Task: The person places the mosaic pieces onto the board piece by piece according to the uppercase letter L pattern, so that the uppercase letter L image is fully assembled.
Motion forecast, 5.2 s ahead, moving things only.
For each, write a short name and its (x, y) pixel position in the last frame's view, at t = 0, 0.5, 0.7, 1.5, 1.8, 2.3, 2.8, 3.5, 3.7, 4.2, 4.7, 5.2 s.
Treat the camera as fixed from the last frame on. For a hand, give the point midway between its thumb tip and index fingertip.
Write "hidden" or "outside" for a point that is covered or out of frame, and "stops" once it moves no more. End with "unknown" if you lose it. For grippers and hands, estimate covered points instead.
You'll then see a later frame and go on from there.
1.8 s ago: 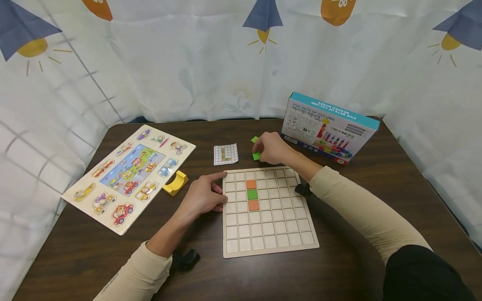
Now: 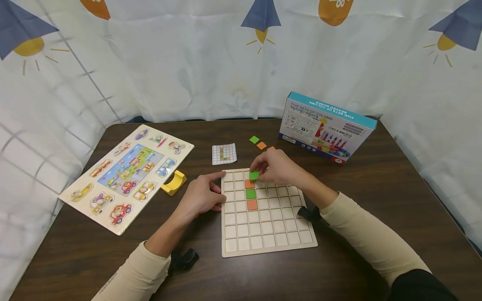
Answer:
green square mosaic tile: (254, 176) (254, 184) (254, 189) (254, 200) (254, 207) (255, 213) stops
right hand: (248, 178) (247, 187) (247, 191) (247, 204) (248, 211) (248, 217) (247, 220) (245, 221) (245, 220) (245, 211) (255, 189) (266, 160)

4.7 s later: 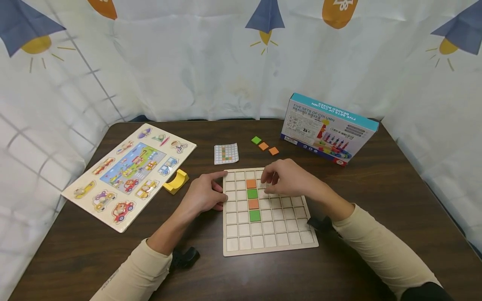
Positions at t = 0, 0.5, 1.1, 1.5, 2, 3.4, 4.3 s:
orange square mosaic tile: (274, 151) (274, 151) (273, 151) (273, 151) (272, 151) (269, 161) (268, 173)
right hand: (257, 189) (268, 160) (268, 151) (267, 152) (267, 152) (264, 163) (262, 176)

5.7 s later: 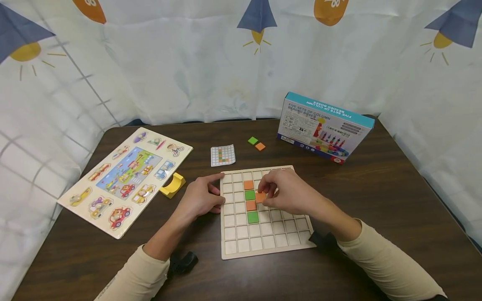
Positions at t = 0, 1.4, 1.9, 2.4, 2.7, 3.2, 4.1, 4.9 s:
orange square mosaic tile: (261, 197) (255, 224) (254, 227) stops
right hand: (254, 201) (248, 230) (248, 233) (248, 234) (247, 234) (247, 231) (255, 198) (250, 158)

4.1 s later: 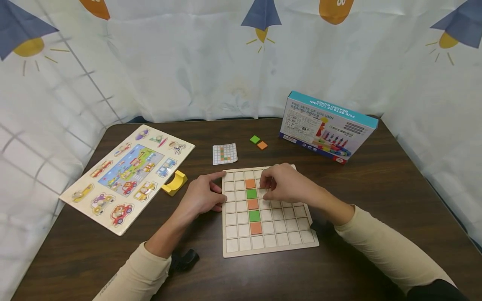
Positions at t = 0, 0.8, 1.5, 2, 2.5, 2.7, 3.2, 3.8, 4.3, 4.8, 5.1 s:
green square mosaic tile: (255, 140) (255, 140) (254, 139) (253, 140) (253, 140) (253, 139) (252, 138) (251, 142) (253, 146) (255, 152) (256, 155)
right hand: (256, 197) (253, 157) (247, 140) (247, 139) (247, 139) (246, 139) (245, 137) (244, 142) (245, 146) (247, 153) (248, 157)

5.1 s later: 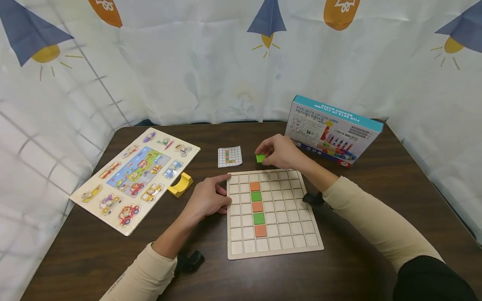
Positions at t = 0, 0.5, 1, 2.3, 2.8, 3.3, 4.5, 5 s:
green square mosaic tile: (261, 158) (261, 166) (263, 176) (270, 200) (272, 211) (272, 218) (272, 228) (271, 229)
right hand: (253, 160) (254, 170) (256, 178) (263, 204) (264, 216) (265, 223) (267, 232) (266, 232)

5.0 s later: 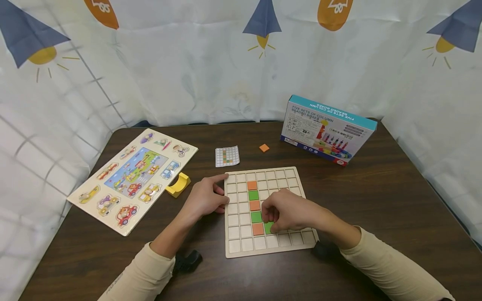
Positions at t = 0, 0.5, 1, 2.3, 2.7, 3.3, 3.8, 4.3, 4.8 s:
right hand: (263, 230) (263, 230) (260, 229) (265, 170) (261, 155) (258, 148) stops

